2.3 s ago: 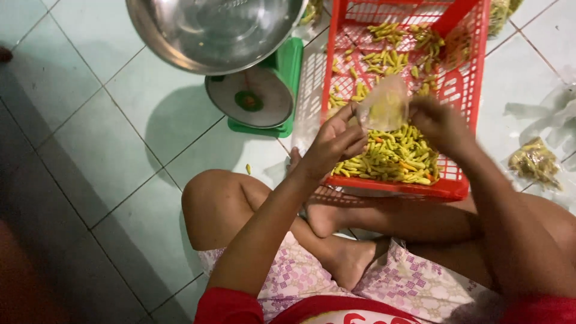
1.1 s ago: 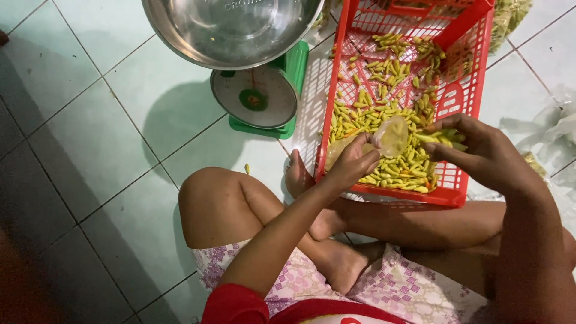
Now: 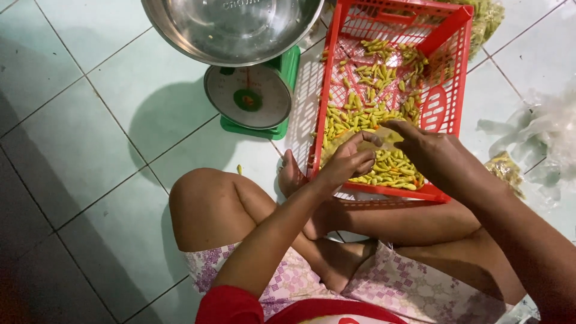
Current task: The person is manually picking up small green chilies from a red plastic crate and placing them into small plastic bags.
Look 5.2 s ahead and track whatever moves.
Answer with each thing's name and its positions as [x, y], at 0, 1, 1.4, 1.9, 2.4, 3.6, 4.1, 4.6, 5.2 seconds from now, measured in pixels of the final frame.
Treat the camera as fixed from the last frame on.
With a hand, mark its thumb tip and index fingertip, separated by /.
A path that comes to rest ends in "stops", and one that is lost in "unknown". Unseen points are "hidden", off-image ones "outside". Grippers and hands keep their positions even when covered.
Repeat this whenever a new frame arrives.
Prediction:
small clear plastic bag: [371, 140] [374, 154] [365, 152] [354, 150] [352, 151] [365, 144] [371, 146] [365, 145] [373, 136]
handful of green chilies: hidden hidden [413, 151] [391, 147] [394, 147] hidden hidden hidden hidden
handful of green chilies: hidden hidden hidden hidden hidden hidden [434, 148] [388, 140] hidden
left hand: [373, 154]/[380, 144] [369, 155]/[372, 148] [377, 154]/[381, 153] [380, 154]/[386, 151] [380, 156]/[385, 153] [367, 152]/[364, 145] [369, 152]/[370, 149] [373, 153]/[375, 150] [364, 148]/[359, 145]
right hand: [403, 152]/[387, 123] [404, 170]/[401, 161] [415, 167]/[407, 155] [403, 134]/[388, 137] [391, 157]/[378, 139] [391, 185]/[384, 176] [435, 155]/[426, 145] [398, 144]/[389, 125] [386, 166]/[376, 159]

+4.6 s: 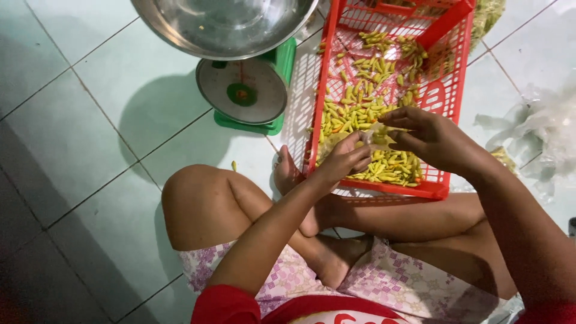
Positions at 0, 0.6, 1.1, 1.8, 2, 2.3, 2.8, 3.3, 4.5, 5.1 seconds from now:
small clear plastic bag: [362, 140] [370, 131] [371, 131] [371, 135] [371, 139] [369, 145] [355, 145] [357, 143] [353, 122] [370, 135]
handful of green chilies: hidden hidden hidden hidden hidden [423, 148] [373, 144] [382, 137] hidden hidden
left hand: [370, 148]/[372, 145] [361, 143]/[356, 140] [360, 146]/[357, 138] [360, 150]/[356, 140] [360, 150]/[355, 145] [358, 155]/[361, 151] [362, 157]/[361, 149] [361, 153]/[363, 145] [346, 144]/[343, 136] [358, 149]/[364, 140]
right hand: [396, 140]/[386, 120] [382, 161]/[372, 155] [370, 170]/[364, 159] [368, 169]/[362, 161] [382, 172]/[373, 164] [425, 159]/[417, 146] [380, 153]/[372, 141] [393, 143]/[375, 129] [347, 158]/[345, 151] [416, 136]/[406, 114]

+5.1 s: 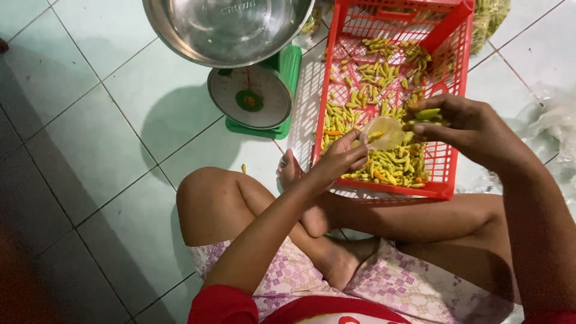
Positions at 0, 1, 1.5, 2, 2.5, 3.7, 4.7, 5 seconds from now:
small clear plastic bag: [380, 134] [382, 138] [377, 138] [381, 140] [377, 136] [405, 194] [403, 189] [430, 190]
handful of green chilies: hidden hidden hidden [421, 132] [392, 132] hidden hidden hidden
left hand: [368, 148]/[375, 140] [366, 150]/[371, 142] [361, 150]/[363, 140] [365, 150]/[368, 144] [366, 146]/[372, 144] [387, 212]/[400, 179] [356, 163]/[368, 150] [351, 172]/[356, 153]
right hand: [424, 133]/[414, 112] [417, 124]/[406, 108] [386, 173]/[396, 169] [424, 142]/[415, 124] [397, 138]/[384, 122] [434, 204]/[424, 192] [417, 182]/[401, 183] [450, 190]/[423, 175]

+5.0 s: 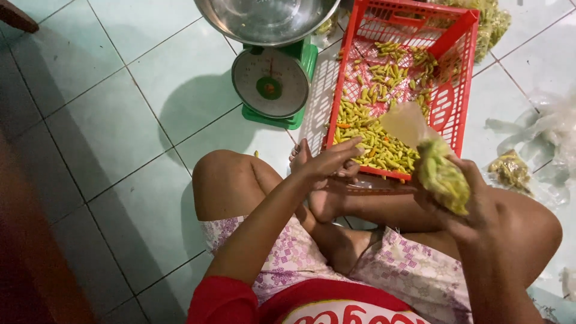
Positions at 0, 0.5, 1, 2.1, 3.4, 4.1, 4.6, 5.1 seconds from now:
small clear plastic bag: [434, 164] [399, 204] [423, 184] [392, 219] [386, 225] [368, 223] [474, 305] [395, 236]
left hand: [360, 151]/[364, 138] [383, 193]/[408, 178] [363, 196]/[380, 199] [369, 201]/[367, 201] [382, 224]/[378, 238] [371, 256]/[378, 251] outside [391, 274]/[406, 274]
right hand: [453, 161]/[427, 151] [410, 223]/[399, 205] [435, 173]/[416, 174] [393, 232]/[384, 227] [435, 240]/[457, 222] [382, 269]/[390, 276] [415, 281]/[405, 280] [421, 258]/[412, 242]

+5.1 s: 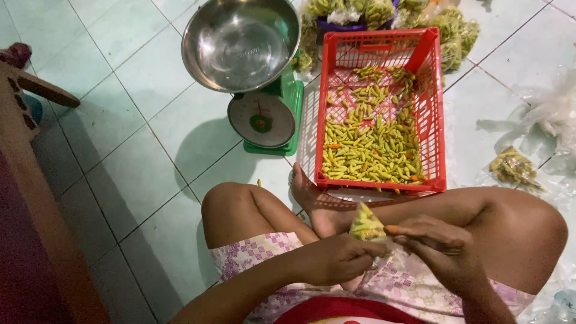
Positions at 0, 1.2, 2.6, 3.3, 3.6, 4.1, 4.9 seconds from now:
small clear plastic bag: [371, 229] [362, 239] [355, 231] [358, 230] [360, 235] [376, 223] [373, 224]
left hand: [367, 262]/[386, 264] [363, 256]/[377, 254] [363, 262]/[375, 270] [361, 251]/[375, 245] [359, 257]/[368, 270] [367, 251]/[365, 259] [369, 251]/[373, 257]
right hand: [400, 248]/[389, 234] [381, 270]/[383, 229] [378, 267]/[386, 257] [381, 255]/[397, 238] [382, 269]/[393, 252] [384, 236]/[400, 222] [377, 251]/[390, 224]

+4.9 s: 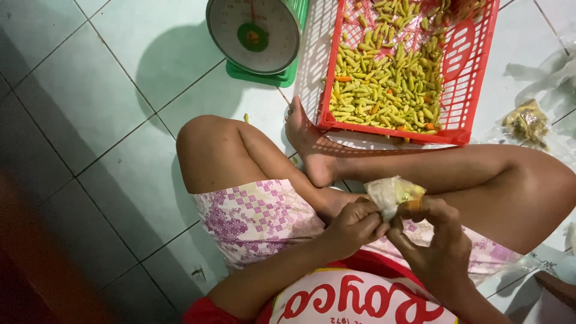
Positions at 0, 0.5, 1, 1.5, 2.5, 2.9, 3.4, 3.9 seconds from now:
small clear plastic bag: [393, 195] [404, 209] [395, 201] [393, 191] [399, 206] [393, 194] [393, 198] [400, 220]
left hand: [380, 222]/[384, 229] [378, 220]/[384, 225] [380, 221]/[377, 232] [385, 214]/[383, 223] [387, 216]/[399, 218] [377, 227]/[389, 201] [382, 230]/[389, 226] [388, 241]/[402, 212]
right hand: [393, 227]/[421, 205] [396, 238]/[412, 255] [400, 241]/[412, 222] [398, 226]/[407, 213] [414, 247]/[436, 254] [406, 234]/[415, 237] [407, 232]/[434, 241] [450, 224]/[469, 218]

